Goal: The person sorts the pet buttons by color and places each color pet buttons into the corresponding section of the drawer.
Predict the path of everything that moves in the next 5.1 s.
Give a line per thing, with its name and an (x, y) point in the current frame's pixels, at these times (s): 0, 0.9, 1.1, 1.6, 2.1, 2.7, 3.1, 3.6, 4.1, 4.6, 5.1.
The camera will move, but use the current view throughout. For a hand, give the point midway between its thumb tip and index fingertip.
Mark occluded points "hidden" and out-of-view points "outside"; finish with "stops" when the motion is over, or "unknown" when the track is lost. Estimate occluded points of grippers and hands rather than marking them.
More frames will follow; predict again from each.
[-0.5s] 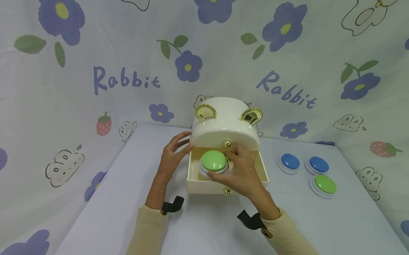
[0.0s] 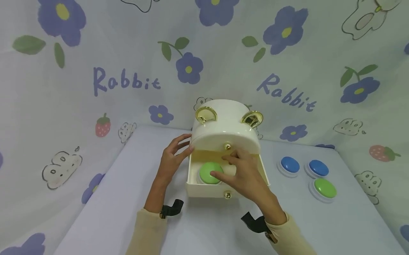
green pet button: (324, 189) (324, 189) (324, 189) (327, 188) (327, 188) (320, 184) (310, 177) (292, 172) (266, 167) (251, 167) (245, 172)
right hand: (211, 170) (299, 171) (310, 175) (320, 185) (323, 192) (317, 187) (305, 181) (285, 177) (259, 171) (245, 170) (247, 168)

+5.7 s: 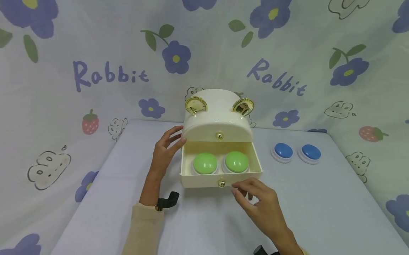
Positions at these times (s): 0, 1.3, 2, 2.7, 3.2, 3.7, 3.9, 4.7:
wide cream drawer with gold knob: (221, 179) (219, 169) (218, 157) (217, 151) (219, 149) stops
right hand: (226, 190) (210, 178) (210, 165) (209, 158) (210, 155) (209, 161) (209, 167) (209, 177)

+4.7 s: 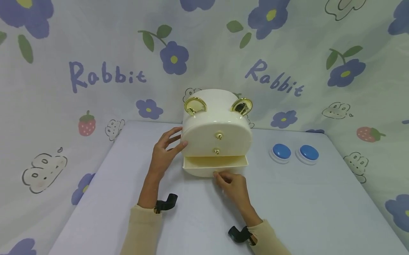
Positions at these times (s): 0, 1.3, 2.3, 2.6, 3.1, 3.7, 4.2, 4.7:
blue pet button: (281, 152) (281, 152) (281, 152) (282, 152) (282, 151) (277, 154) (269, 162) (253, 170)
curved cream drawer with gold knob: (215, 171) (219, 191) stops
right hand: (208, 178) (212, 200) (272, 162) (278, 155) (279, 155) (274, 157) (266, 166) (250, 174)

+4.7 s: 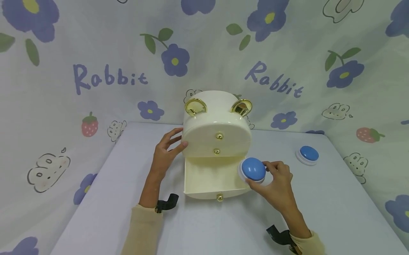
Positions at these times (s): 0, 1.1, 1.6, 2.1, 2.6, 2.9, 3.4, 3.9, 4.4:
blue pet button: (252, 170) (213, 181) stops
blue pet button: (309, 154) (309, 154) (309, 154) (308, 153) (308, 153) (308, 153) (303, 152) (281, 159) (257, 167)
right hand: (249, 175) (270, 163) (293, 158) (303, 157) (307, 158) (307, 160) (302, 156) (279, 164) (254, 173)

